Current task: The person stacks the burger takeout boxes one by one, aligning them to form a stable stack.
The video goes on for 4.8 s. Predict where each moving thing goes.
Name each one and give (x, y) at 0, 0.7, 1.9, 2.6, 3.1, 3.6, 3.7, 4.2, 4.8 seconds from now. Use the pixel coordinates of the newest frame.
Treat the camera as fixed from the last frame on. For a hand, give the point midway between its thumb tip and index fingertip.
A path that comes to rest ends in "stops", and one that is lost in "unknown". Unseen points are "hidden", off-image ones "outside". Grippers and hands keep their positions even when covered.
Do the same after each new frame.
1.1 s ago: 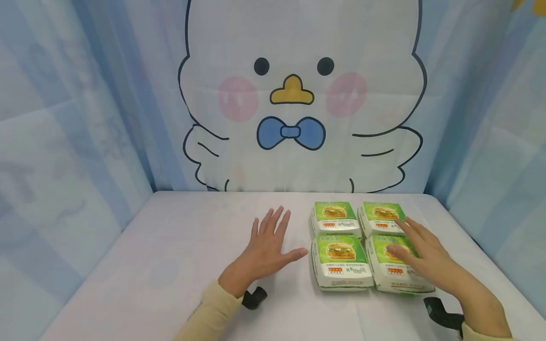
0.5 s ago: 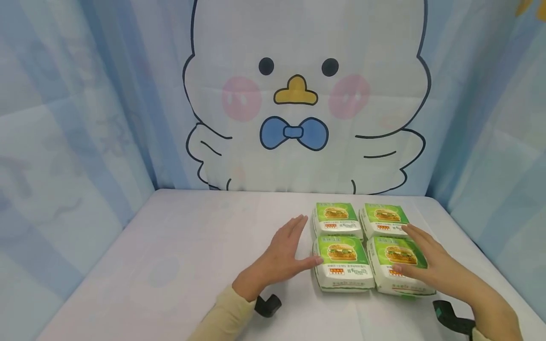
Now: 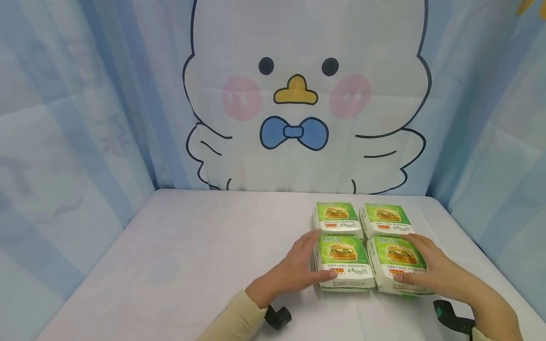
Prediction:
green and white burger box: (344, 262) (343, 262) (322, 250) (302, 250) (298, 259) stops
green and white burger box: (400, 264) (399, 264) (397, 266) (397, 265) (395, 263) (388, 257) (386, 257) (374, 248) (353, 241)
left hand: (330, 248) (332, 254) (310, 242) (291, 240) (289, 247) stops
right hand: (397, 253) (397, 257) (396, 259) (395, 256) (394, 253) (386, 249) (384, 248) (371, 241) (352, 235)

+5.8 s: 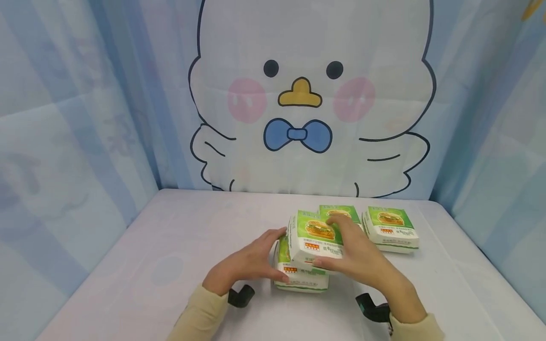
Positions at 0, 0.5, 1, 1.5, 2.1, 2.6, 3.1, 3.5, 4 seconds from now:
green and white burger box: (317, 239) (306, 238) (302, 240) stops
left hand: (291, 251) (288, 249) (291, 252) (281, 243) (288, 236) stops
right hand: (320, 238) (316, 236) (311, 241) (316, 241) (346, 226) (370, 219) (377, 218) (378, 221) (374, 232)

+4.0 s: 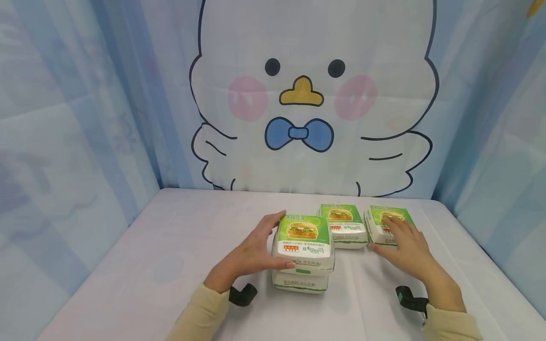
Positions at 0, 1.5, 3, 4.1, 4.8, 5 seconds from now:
green and white burger box: (391, 227) (396, 241) (396, 247) (400, 243) (397, 231) (395, 229)
right hand: (376, 231) (387, 238) (397, 242) (402, 236) (398, 225) (395, 223)

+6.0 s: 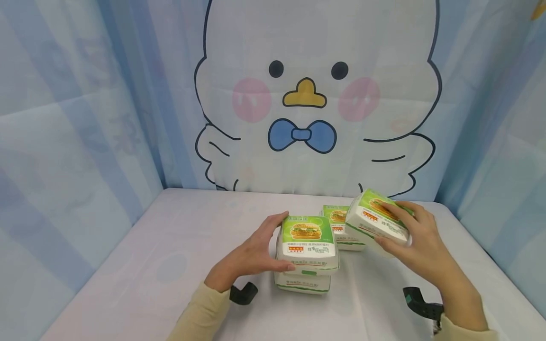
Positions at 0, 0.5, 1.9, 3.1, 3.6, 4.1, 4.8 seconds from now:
green and white burger box: (307, 244) (307, 244) (307, 256) (307, 261) stops
green and white burger box: (379, 221) (356, 215) (311, 220) stops
right hand: (378, 220) (359, 215) (320, 221) (327, 221) (361, 203) (353, 215) (341, 230)

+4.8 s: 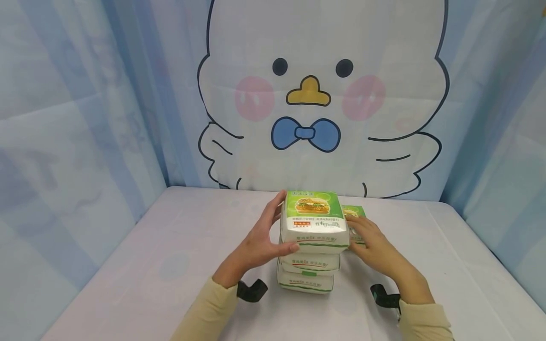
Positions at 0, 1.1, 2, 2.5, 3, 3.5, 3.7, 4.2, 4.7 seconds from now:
green and white burger box: (353, 225) (359, 234) (363, 241) (364, 240) (366, 240) (366, 236) (368, 232) (370, 223) (373, 218)
right hand: (345, 230) (352, 234) (355, 237) (360, 239) (361, 239) (362, 234) (364, 232) (368, 223) (372, 217)

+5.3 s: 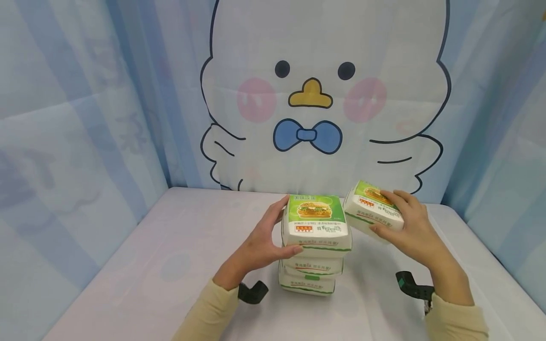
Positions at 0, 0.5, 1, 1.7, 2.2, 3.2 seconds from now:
green and white burger box: (374, 210) (376, 198) (373, 184) (355, 180) (339, 185) (328, 190)
right hand: (376, 208) (379, 195) (376, 184) (358, 182) (342, 186) (331, 190)

